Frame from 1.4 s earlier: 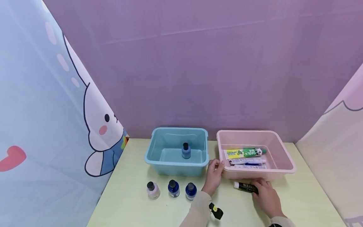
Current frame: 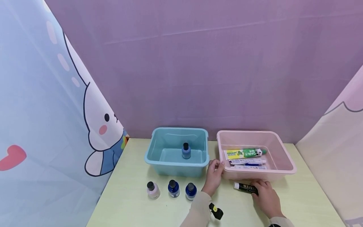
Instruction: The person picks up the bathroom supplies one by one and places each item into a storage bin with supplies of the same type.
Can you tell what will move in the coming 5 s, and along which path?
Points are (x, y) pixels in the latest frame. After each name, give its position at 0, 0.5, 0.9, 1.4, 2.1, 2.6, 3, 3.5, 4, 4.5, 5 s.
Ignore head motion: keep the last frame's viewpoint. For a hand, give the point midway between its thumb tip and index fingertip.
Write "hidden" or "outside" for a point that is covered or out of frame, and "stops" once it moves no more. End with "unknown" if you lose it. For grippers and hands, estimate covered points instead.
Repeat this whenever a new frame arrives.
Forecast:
black toothpaste tube: (247, 188) (248, 189) (249, 190) (251, 189) (252, 186) (253, 183) (254, 179) (256, 172) (256, 165) (252, 154) (250, 149)
right hand: (252, 190) (252, 190) (253, 191) (255, 190) (257, 188) (257, 185) (259, 180) (260, 174) (260, 165) (256, 154) (254, 149)

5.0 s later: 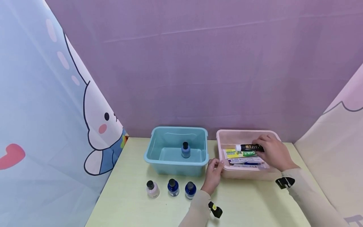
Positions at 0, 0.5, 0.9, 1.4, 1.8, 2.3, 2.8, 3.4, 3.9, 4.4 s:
black toothpaste tube: (250, 148) (247, 145) (245, 144) (245, 146) (244, 148) (244, 149) (244, 151) (246, 157) stops
left hand: (223, 162) (222, 163) (223, 162) (223, 163) (223, 163) (222, 163) (222, 163) (223, 163) (222, 163) (225, 184)
right hand: (254, 148) (251, 146) (248, 145) (249, 148) (250, 150) (249, 152) (248, 150) (247, 148) (246, 148) (234, 154)

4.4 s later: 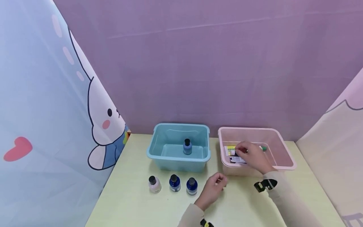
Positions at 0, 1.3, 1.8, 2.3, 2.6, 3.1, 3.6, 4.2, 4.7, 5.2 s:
left hand: (226, 180) (156, 182) (149, 182) (148, 181) (149, 179) (152, 180) (152, 180) (152, 180) (152, 179) (152, 177)
right hand: (235, 151) (207, 153) stops

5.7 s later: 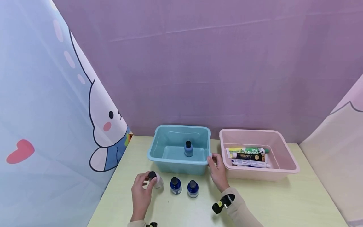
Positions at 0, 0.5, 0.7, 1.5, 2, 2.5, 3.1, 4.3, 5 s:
pale pink bottle with black cap: (156, 180) (156, 176) (155, 174) (156, 168) (158, 163) (157, 159) (157, 152) (164, 144) (166, 142)
left hand: (152, 175) (152, 171) (152, 169) (154, 163) (156, 158) (155, 153) (155, 146) (162, 137) (165, 137)

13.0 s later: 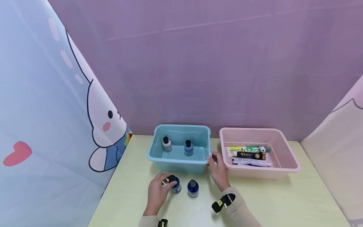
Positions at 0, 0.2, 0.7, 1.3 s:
dark blue bottle with black cap: (175, 184) (175, 183) (174, 180) (174, 177)

